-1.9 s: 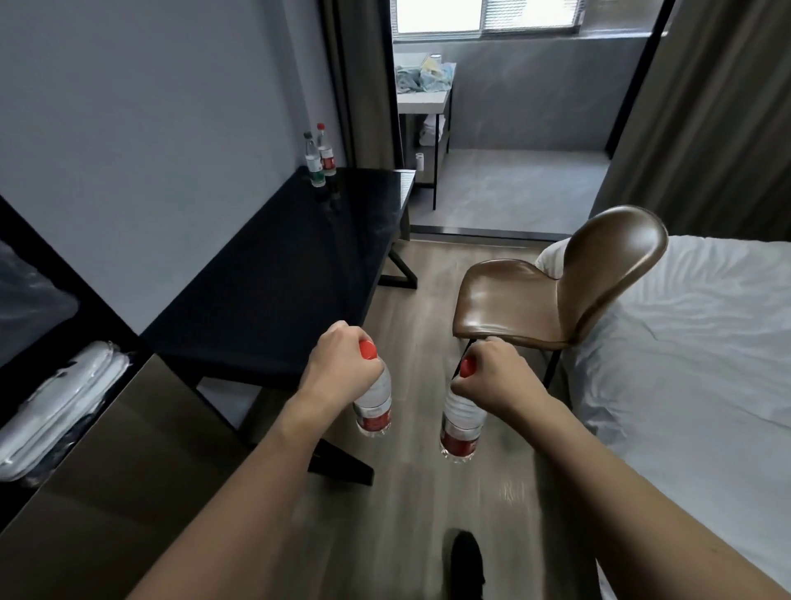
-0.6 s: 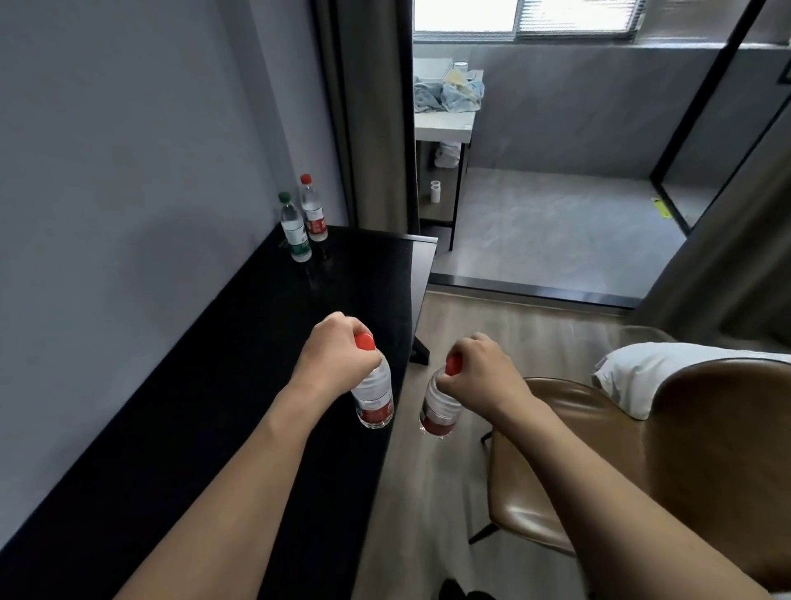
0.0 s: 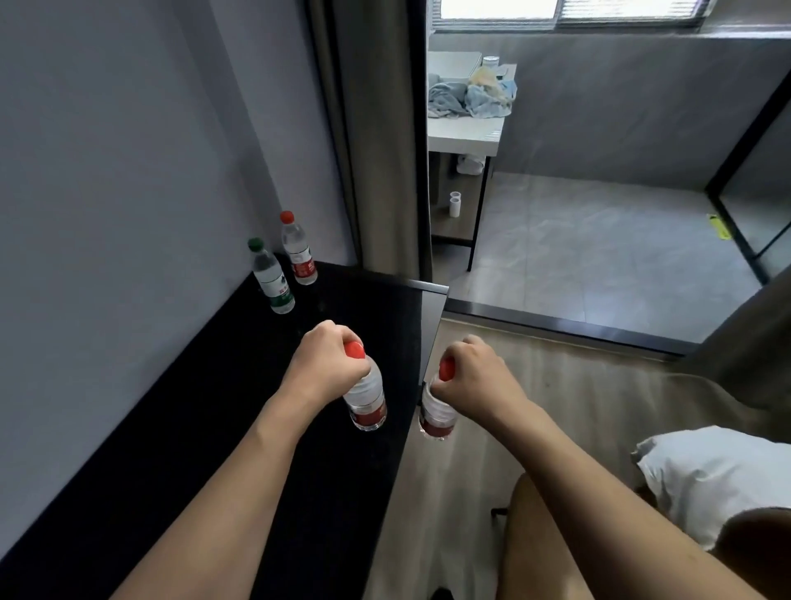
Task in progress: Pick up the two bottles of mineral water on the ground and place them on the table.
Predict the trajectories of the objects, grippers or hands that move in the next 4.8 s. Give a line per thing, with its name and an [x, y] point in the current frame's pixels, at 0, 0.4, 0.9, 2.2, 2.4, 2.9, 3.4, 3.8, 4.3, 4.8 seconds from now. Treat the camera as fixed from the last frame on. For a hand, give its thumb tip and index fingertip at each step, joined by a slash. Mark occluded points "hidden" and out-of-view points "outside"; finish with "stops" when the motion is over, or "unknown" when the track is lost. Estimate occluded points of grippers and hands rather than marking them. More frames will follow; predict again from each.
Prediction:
red-capped water bottle: [363, 391] [389, 320] [386, 278] [324, 292] [324, 287] [323, 288] [323, 288] [323, 288] [323, 288] hidden
red-capped water bottle: [439, 403] [449, 337] [420, 290] [355, 267] [353, 267] [358, 264] [358, 264] [358, 264] [358, 264] hidden
left hand: [363, 358]/[364, 347] [385, 287]/[388, 280] [383, 252]/[383, 247] [319, 264]/[314, 261] [319, 258]/[313, 256] [319, 257]/[307, 244] [251, 299]/[234, 285] [128, 399]/[106, 391] outside outside
right hand: [435, 376]/[444, 374] [443, 301]/[449, 296] [418, 256]/[420, 253] [341, 235]/[344, 230] [338, 233]/[339, 231] [342, 238]/[337, 215] [300, 278]/[288, 245] [199, 359]/[174, 325] [12, 529]/outside outside

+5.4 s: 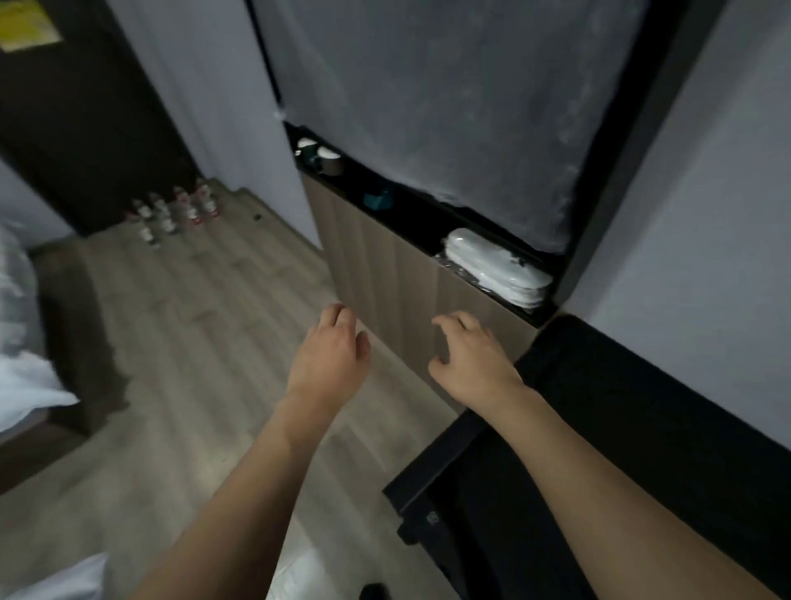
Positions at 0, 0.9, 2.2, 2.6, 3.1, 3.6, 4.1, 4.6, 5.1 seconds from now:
left hand: [361, 332]/[351, 315] outside outside outside outside outside outside outside [1, 97]/[4, 98]
right hand: [432, 356]/[433, 314] [42, 364]/[48, 328] outside outside [0, 134]/[6, 124] [5, 117]/[9, 111] [19, 106]/[23, 99] [28, 95]/[34, 91] [35, 100]/[39, 98]

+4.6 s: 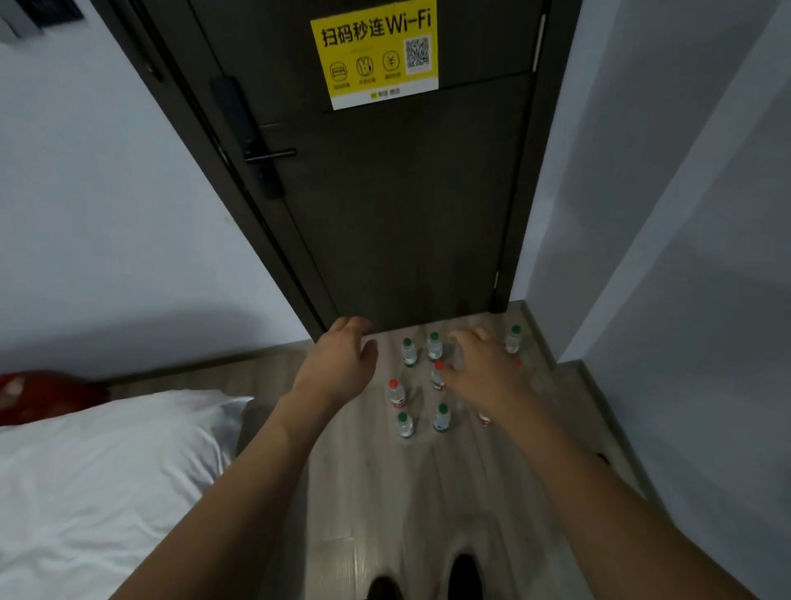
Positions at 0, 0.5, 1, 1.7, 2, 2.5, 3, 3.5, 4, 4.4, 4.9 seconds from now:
green-capped water bottle: [404, 424] [404, 424] [404, 424] [408, 423] [410, 423] [406, 405] [399, 303] [434, 269] [547, 281] [678, 384] outside
green-capped water bottle: [441, 417] [441, 417] [441, 417] [441, 419] [439, 419] [439, 405] [461, 322] [503, 293] [612, 347] [743, 523] outside
left hand: [372, 340]/[371, 326] [364, 287]/[366, 277] [396, 351]/[396, 342] [410, 414]/[403, 402] [408, 416]/[403, 407] [405, 388]/[401, 379] [401, 274]/[390, 268] [444, 227]/[434, 225] [572, 241]/[560, 236] [745, 359]/[727, 344] outside
right hand: [440, 361]/[449, 329] [427, 311]/[433, 292] [429, 369]/[435, 353] [439, 414]/[446, 406] [436, 412]/[442, 405] [436, 388]/[444, 383] [456, 289]/[467, 287] [509, 255]/[522, 254] [637, 309]/[655, 313] outside outside

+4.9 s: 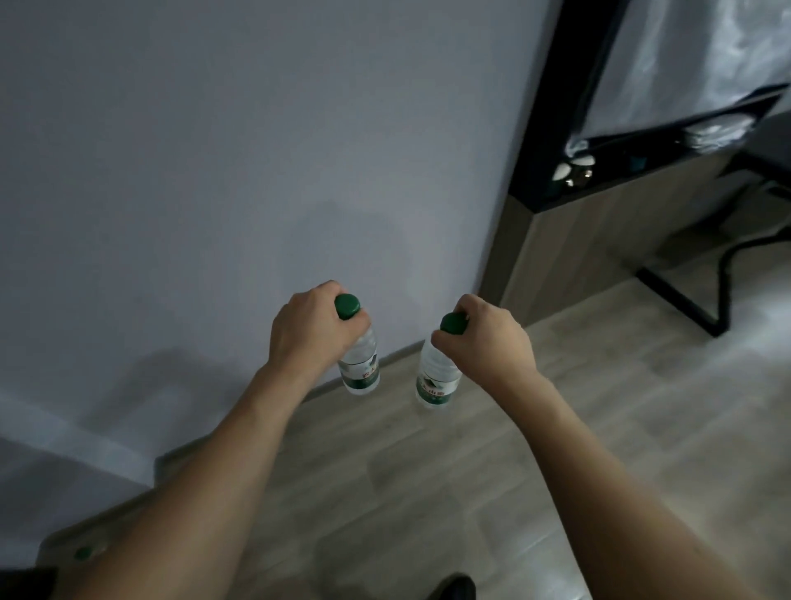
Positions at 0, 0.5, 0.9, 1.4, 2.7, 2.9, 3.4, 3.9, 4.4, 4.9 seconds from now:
green-capped water bottle: [357, 351] [565, 346] [696, 350] [775, 294] outside outside outside outside outside outside
green-capped water bottle: [439, 367] [642, 393] [769, 417] outside outside outside outside outside outside outside
left hand: [361, 313]/[344, 315] [599, 311]/[581, 308] [761, 317]/[735, 310] outside outside outside outside outside outside outside
right hand: [443, 334]/[458, 329] [677, 356]/[703, 360] outside outside outside outside outside outside outside outside

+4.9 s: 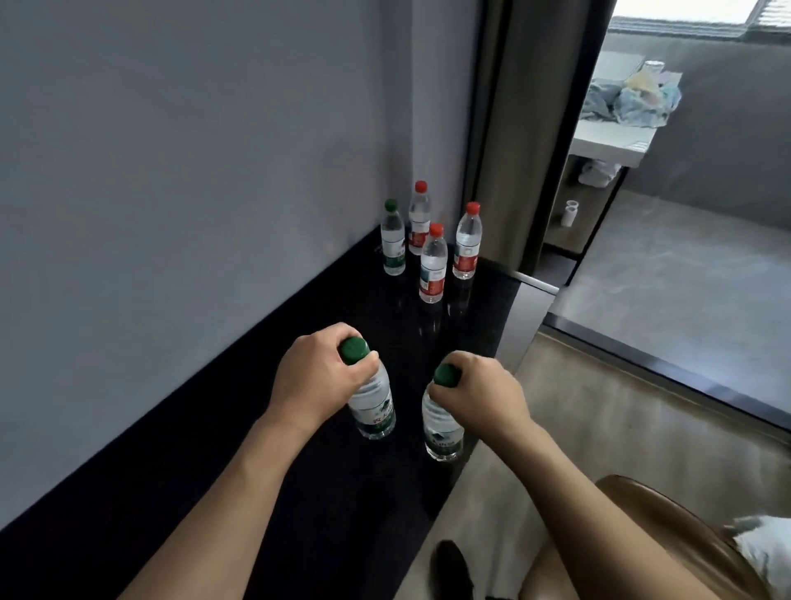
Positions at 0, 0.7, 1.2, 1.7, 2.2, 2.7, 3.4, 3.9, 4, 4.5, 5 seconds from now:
green-capped water bottle: [368, 393] [314, 314] [336, 269] [340, 272] [340, 271] [340, 271] hidden hidden hidden hidden hidden
green-capped water bottle: [442, 418] [391, 306] [360, 259] [357, 264] [365, 242] [365, 242] hidden hidden hidden hidden hidden
left hand: [377, 353]/[364, 356] [313, 269]/[299, 271] [335, 241]/[324, 240] [337, 246]/[328, 246] [310, 261]/[288, 254] [181, 388]/[145, 390] unknown
right hand: [432, 383]/[445, 378] [381, 261]/[388, 260] [358, 219]/[359, 216] [355, 219]/[357, 214] [341, 219]/[334, 202] [235, 319]/[211, 288] outside unknown

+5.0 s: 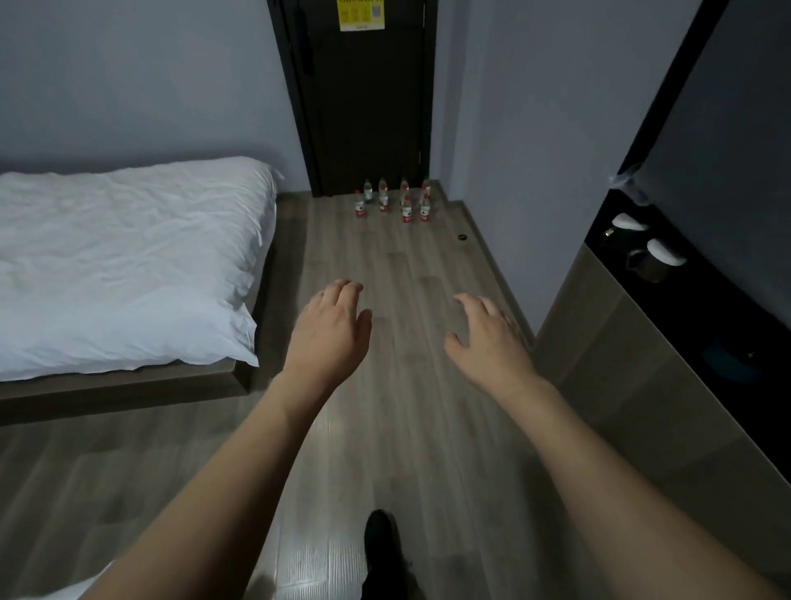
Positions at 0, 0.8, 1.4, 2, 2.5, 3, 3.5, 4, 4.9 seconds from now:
red-capped water bottle: [407, 210] [407, 210] [407, 210] [407, 210] [407, 210] [407, 210] [407, 210] [407, 210] [405, 189]
red-capped water bottle: [425, 209] [425, 209] [425, 209] [425, 209] [425, 209] [425, 209] [425, 209] [425, 209] [423, 188]
left hand: [364, 312]/[355, 290] [358, 172]/[353, 162] [373, 109]/[368, 102] [360, 74]/[357, 71] [370, 72]/[369, 71] [389, 58]/[388, 58] [395, 59]/[395, 59] [403, 113]/[403, 114] [408, 175]/[405, 175]
right hand: [449, 333]/[457, 293] [405, 185]/[412, 166] [413, 123]/[416, 111] [390, 85]/[393, 75] [397, 82]/[400, 76] [414, 66]/[419, 64] [416, 66]/[421, 65] [420, 119]/[423, 121] [422, 173]/[424, 172]

